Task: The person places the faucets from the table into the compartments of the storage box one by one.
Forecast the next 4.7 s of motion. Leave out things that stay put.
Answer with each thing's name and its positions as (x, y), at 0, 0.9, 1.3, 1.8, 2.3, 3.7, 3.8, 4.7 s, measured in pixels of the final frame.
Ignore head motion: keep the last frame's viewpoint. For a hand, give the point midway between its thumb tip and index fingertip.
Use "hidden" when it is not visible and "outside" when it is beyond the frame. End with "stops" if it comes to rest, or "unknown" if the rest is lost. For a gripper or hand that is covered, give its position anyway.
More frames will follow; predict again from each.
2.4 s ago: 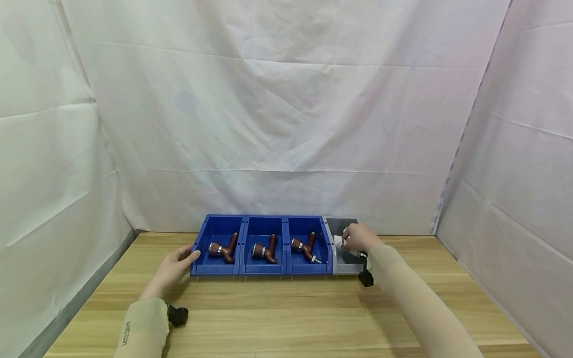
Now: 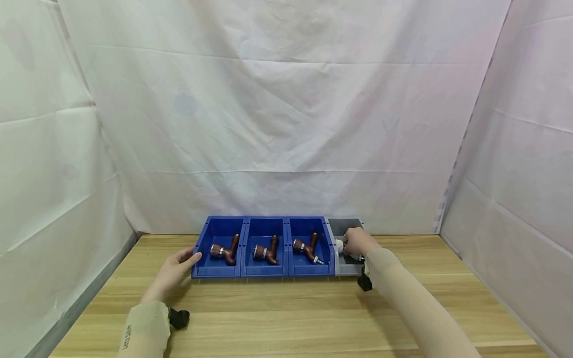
right hand: (349, 253) (349, 255) (347, 256) (348, 256) (346, 257) (350, 246) (352, 248) (370, 256)

